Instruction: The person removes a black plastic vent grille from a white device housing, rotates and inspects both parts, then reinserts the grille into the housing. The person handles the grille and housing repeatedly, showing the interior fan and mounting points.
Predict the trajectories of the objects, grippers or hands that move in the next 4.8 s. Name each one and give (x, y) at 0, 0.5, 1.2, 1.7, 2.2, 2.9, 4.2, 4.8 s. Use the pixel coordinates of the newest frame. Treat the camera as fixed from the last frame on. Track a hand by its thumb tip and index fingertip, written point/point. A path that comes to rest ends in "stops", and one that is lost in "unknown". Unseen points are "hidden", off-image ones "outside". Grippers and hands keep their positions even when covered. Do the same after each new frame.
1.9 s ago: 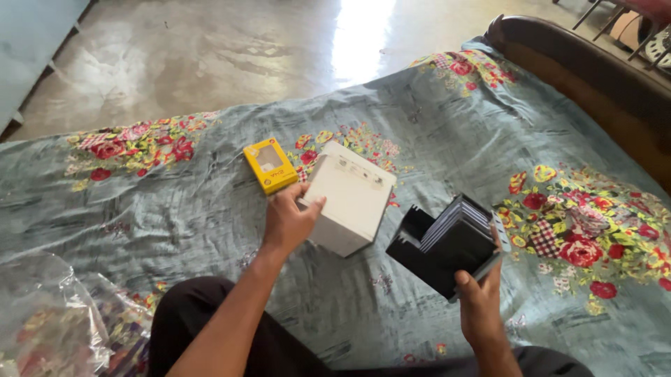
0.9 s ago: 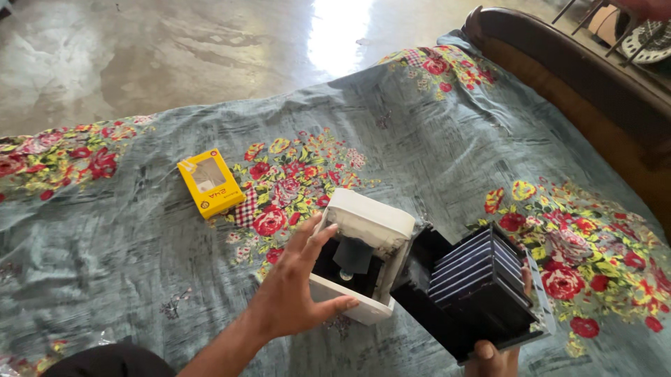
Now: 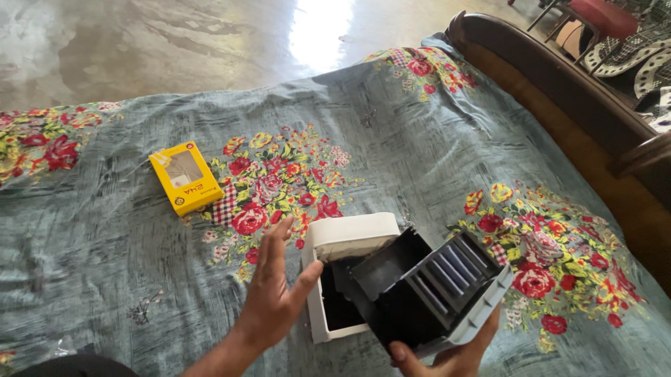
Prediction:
white plastic device housing: (351, 272) (357, 278) (361, 311) (358, 355) (343, 349) (336, 348) outside outside
black plastic vent grille: (425, 293) (417, 301) (435, 326) (443, 352) (431, 333) (410, 336) (407, 361) (405, 363)
left hand: (316, 268)/(293, 222) (320, 273)/(309, 224) (319, 276)/(319, 274) (324, 315)/(325, 316) (313, 306)/(316, 318) (304, 302)/(300, 313) outside/(360, 328) outside
right hand: (397, 343)/(497, 285) (374, 345)/(486, 289) outside/(511, 331) outside/(514, 367) outside/(506, 336) outside/(486, 338) outside/(491, 356) outside/(487, 362)

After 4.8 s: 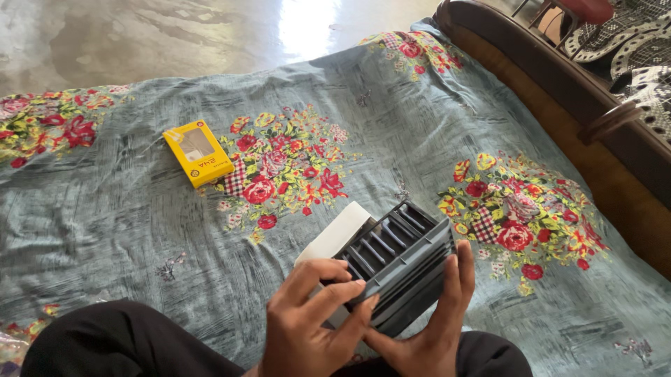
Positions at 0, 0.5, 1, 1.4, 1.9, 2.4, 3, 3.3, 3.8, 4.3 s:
white plastic device housing: (335, 246) (335, 246) (335, 246) (335, 246) (335, 246) (313, 263) (321, 263) (329, 266) (325, 248) (306, 219)
black plastic vent grille: (393, 267) (388, 267) (392, 257) (394, 249) (372, 255) (367, 261) (368, 266) (398, 257) (403, 259) (396, 222)
left hand: (372, 298)/(357, 286) (335, 250)/(328, 247) (325, 243)/(323, 247) (303, 229)/(324, 247) (277, 219)/(299, 233) (294, 232)/(307, 231) (298, 237)/(312, 235) (310, 243)/(313, 228) (293, 214)/(298, 202) (298, 194)/(311, 187)
right hand: (360, 319)/(457, 257) (353, 344)/(480, 268) (362, 330)/(474, 242) (385, 306)/(455, 201) (363, 302)/(403, 201) (356, 305)/(394, 203) (355, 293)/(396, 204) (406, 292)/(452, 198) (433, 303)/(468, 219) (433, 262)/(450, 178)

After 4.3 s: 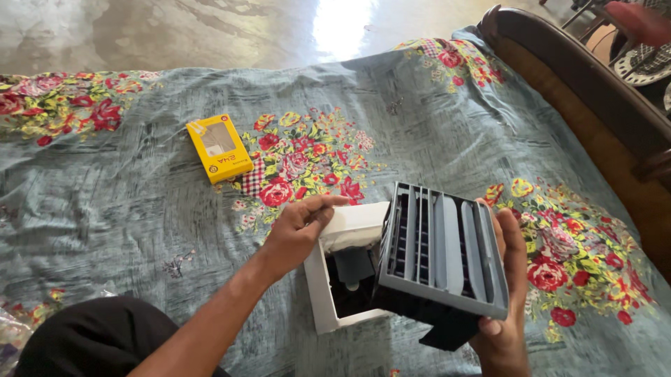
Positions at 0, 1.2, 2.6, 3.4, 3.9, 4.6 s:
white plastic device housing: (351, 267) (325, 275) (308, 265) (312, 264) (312, 270) (333, 262)
black plastic vent grille: (440, 262) (461, 279) (444, 263) (440, 261) (434, 264) (430, 270)
left hand: (331, 211)/(346, 205) (266, 202)/(287, 208) (276, 189)/(262, 207) (277, 190)/(280, 206) (273, 204)/(276, 215) (409, 276)/(423, 208)
right hand: (486, 322)/(508, 218) (509, 295)/(477, 249) (501, 277)/(469, 234) (497, 270)/(466, 233) (491, 270)/(457, 233) (494, 261)/(447, 237)

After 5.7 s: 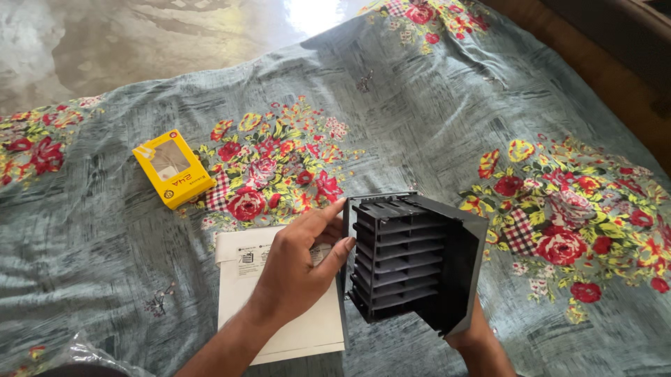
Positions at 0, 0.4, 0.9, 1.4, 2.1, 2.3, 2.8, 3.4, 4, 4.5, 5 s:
black plastic vent grille: (413, 262) (413, 262) (412, 260) (414, 261) (413, 260) (413, 260) (413, 260) (413, 261) (401, 252) (398, 248) (402, 235)
left hand: (348, 242)/(343, 200) (346, 242)/(343, 199) (345, 241)/(342, 198) (346, 241)/(343, 200) (346, 242)/(343, 199) (345, 242)/(342, 199) (345, 241)/(342, 199) (341, 238)/(343, 198) (339, 237)/(342, 198) stops
right hand: (422, 301)/(424, 267) (420, 297)/(423, 262) (420, 297)/(422, 271) (423, 295)/(424, 272) (420, 297)/(422, 274) (420, 298)/(422, 274) (419, 300)/(423, 267) (455, 268)/(433, 258) (488, 251)/(429, 264) (450, 246)/(416, 256) (441, 247)/(414, 254)

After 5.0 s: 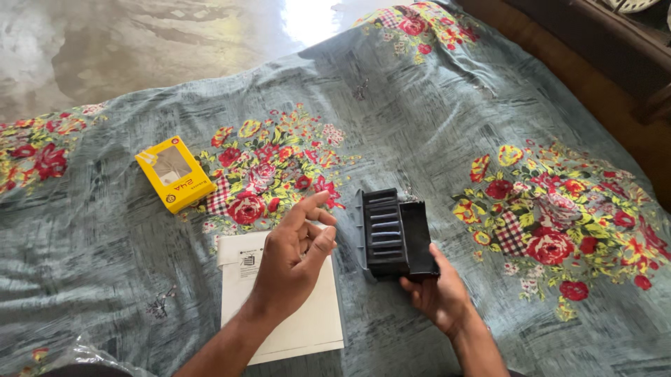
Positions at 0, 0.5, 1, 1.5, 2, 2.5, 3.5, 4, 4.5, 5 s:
white plastic device housing: (280, 296) (280, 296) (287, 291) (294, 285) (297, 279) (295, 285) (295, 286) (295, 287) (294, 283) (312, 270)
left hand: (331, 234)/(326, 196) (271, 218)/(270, 191) (241, 278)/(222, 241) (245, 274)/(222, 226) (254, 264)/(227, 227) (257, 268)/(229, 228) (256, 271)/(224, 228) (256, 271)/(225, 229) (258, 289)/(231, 226) (264, 318)/(252, 243)
right hand: (434, 246)/(409, 254) (443, 243)/(441, 253) (323, 306)/(347, 261) (329, 311)/(353, 260) (328, 304)/(353, 256) (323, 318)/(334, 270) (303, 331)/(331, 270) (303, 331)/(319, 275) (314, 321)/(327, 268) (354, 305)/(358, 260)

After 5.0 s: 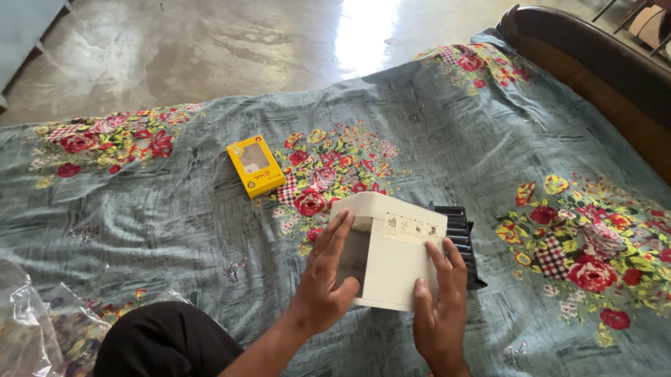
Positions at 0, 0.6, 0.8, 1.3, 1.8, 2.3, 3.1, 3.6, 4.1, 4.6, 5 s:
white plastic device housing: (386, 251) (335, 266) (348, 263) (350, 244) (359, 190) (363, 194) (362, 195) (362, 195) (361, 196) (359, 195) (369, 214)
left hand: (347, 279)/(347, 218) (405, 315)/(381, 288) (408, 325)/(390, 276) (301, 222)/(307, 210) (321, 173)/(323, 151) (322, 177)/(323, 156) (324, 187)/(322, 165) unknown
right hand: (421, 281)/(428, 246) (389, 295)/(390, 266) (386, 298)/(393, 276) (395, 254)/(387, 235) (395, 204)/(390, 185) (401, 211)/(396, 195) (369, 251)/(359, 223) (369, 249)/(357, 225) (332, 265)/(341, 219) (351, 250)/(361, 222) (374, 263)/(378, 249)

